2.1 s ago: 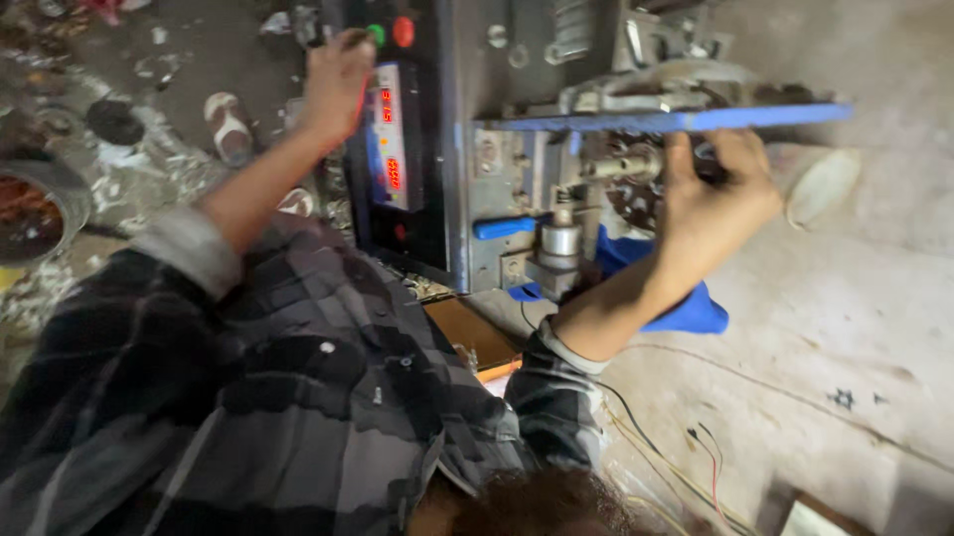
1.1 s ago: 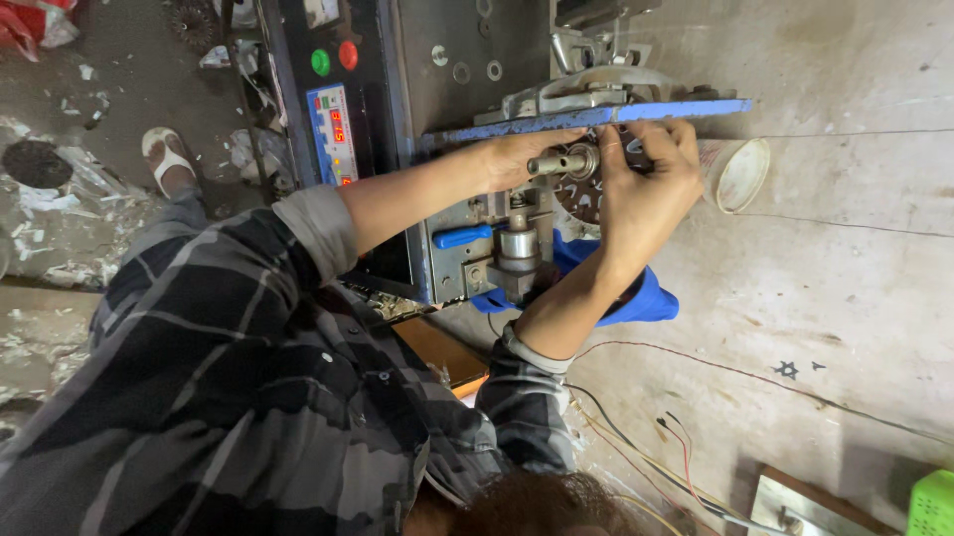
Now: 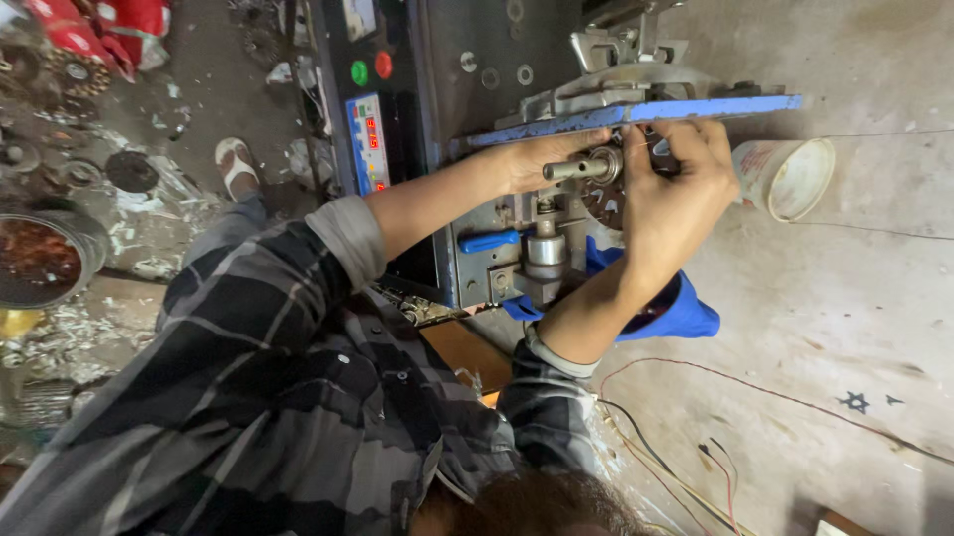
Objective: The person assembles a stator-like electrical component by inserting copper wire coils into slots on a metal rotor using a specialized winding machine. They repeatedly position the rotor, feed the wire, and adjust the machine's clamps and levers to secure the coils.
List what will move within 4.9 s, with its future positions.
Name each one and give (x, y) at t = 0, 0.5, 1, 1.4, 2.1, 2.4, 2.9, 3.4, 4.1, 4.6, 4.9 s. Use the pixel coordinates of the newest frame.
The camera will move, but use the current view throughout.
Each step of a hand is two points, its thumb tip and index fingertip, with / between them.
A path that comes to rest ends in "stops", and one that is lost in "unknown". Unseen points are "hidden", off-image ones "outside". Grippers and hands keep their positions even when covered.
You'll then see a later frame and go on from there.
right hand: (630, 132)/(654, 117) (638, 128)/(661, 117) (648, 132)/(672, 101) (647, 136)/(669, 97) (636, 144)/(661, 95) (646, 144)/(672, 82) (626, 138)/(651, 112) (633, 130)/(658, 112) (665, 114)/(692, 68) (657, 115)/(682, 71) (662, 113)/(692, 57)

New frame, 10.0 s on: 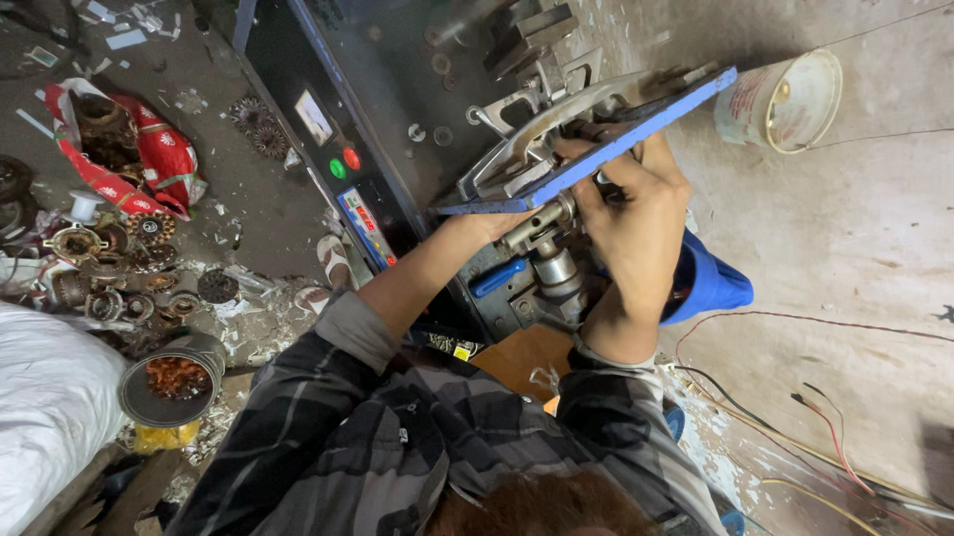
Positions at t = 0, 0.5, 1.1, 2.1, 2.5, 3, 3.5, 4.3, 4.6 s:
winding flyer arm with steel counterweight: hidden hidden hidden hidden (479, 11) (483, 43) stops
left hand: (541, 168)/(547, 165) (546, 169)/(555, 152) (533, 206)/(559, 203) outside outside (451, 194)/(456, 188) (569, 225)/(546, 153) (568, 244)/(572, 185) (569, 248)/(572, 188)
right hand: (571, 179)/(571, 139) (571, 181)/(568, 142) (576, 175)/(575, 139) (580, 178)/(583, 141) (577, 172)/(582, 134) (579, 170)/(586, 133) (580, 167)/(590, 139) (586, 201)/(635, 180) (583, 202)/(627, 170)

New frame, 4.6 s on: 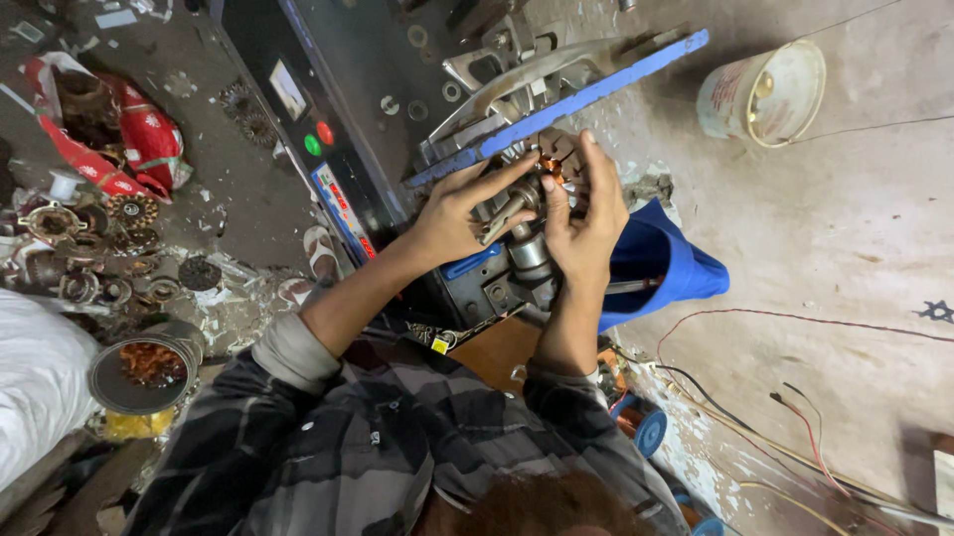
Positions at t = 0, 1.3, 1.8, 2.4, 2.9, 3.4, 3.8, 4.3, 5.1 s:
slotted metal stator with shaft and copper coils: (537, 185) (550, 218) (556, 187) (565, 176) (570, 164) (560, 172) (547, 185) (538, 192) (528, 191)
left hand: (531, 223)/(532, 156) (538, 201)/(570, 170) (529, 140)/(556, 133) (535, 134)/(560, 128) (548, 127)/(566, 125) (529, 128)/(546, 124) (505, 185)/(521, 173) (336, 231)/(323, 191) (475, 191)/(501, 182)
right hand: (546, 175)/(587, 138) (559, 209)/(574, 196) (558, 164)/(567, 147) (558, 147)/(566, 129) (556, 137)/(562, 123) (548, 141)/(563, 131) (548, 149)/(555, 138) (556, 155)/(558, 128) (538, 149)/(537, 119)

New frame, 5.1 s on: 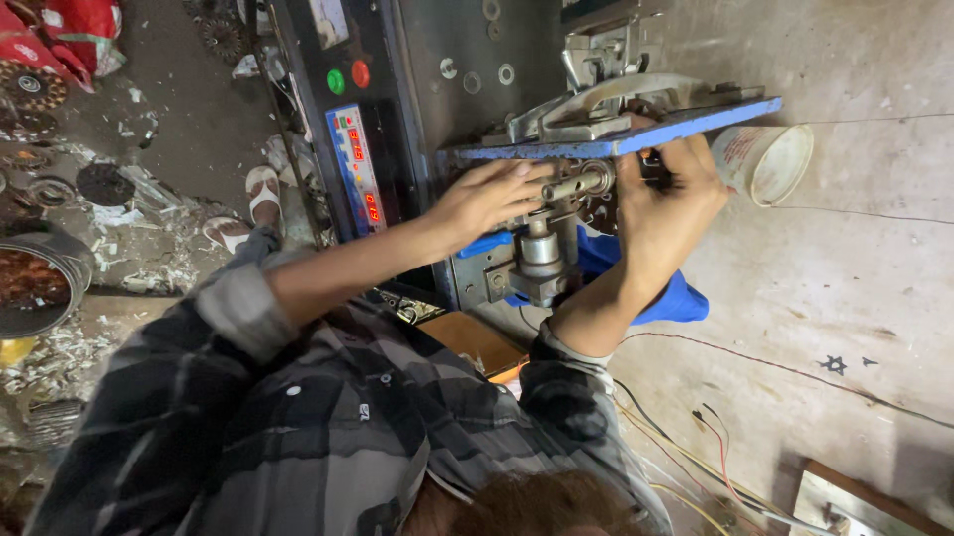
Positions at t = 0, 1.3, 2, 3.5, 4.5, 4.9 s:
left hand: (518, 169)/(540, 167) (582, 151)/(596, 140) (575, 152)/(592, 135) (576, 144)/(590, 134) (581, 151)/(598, 135) (566, 162)/(587, 126)
right hand: (624, 146)/(641, 117) (631, 147)/(649, 119) (631, 148)/(649, 117) (633, 150)/(651, 115) (642, 150)/(662, 113) (642, 139)/(658, 110)

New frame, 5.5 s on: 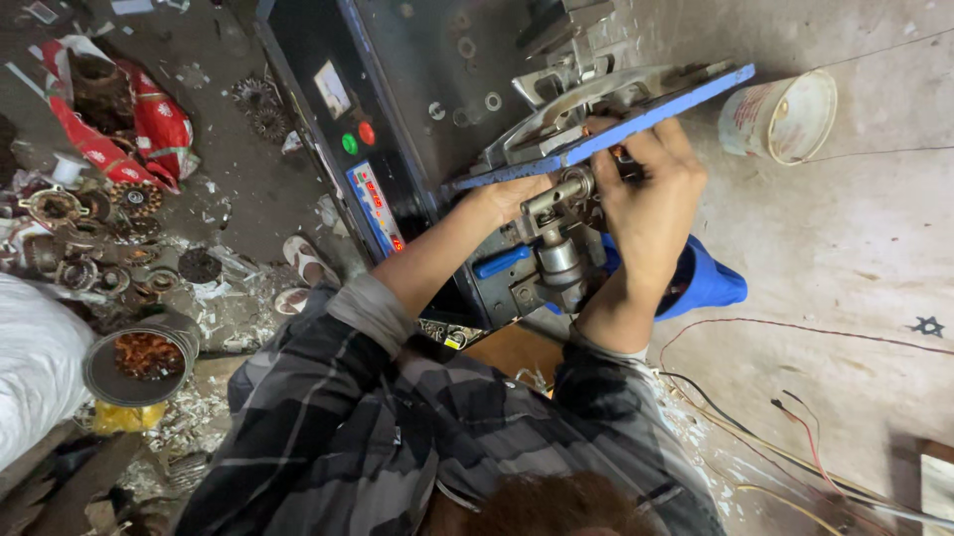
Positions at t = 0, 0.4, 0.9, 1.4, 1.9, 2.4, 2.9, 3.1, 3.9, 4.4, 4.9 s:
slotted metal stator with shaft and copper coils: (586, 185) (597, 188) (616, 180) (618, 180) (616, 184) (618, 186) (619, 185) (619, 186) (618, 183) (617, 181) (597, 184)
right hand: (598, 149)/(600, 117) (604, 151)/(609, 116) (617, 148)/(624, 108) stops

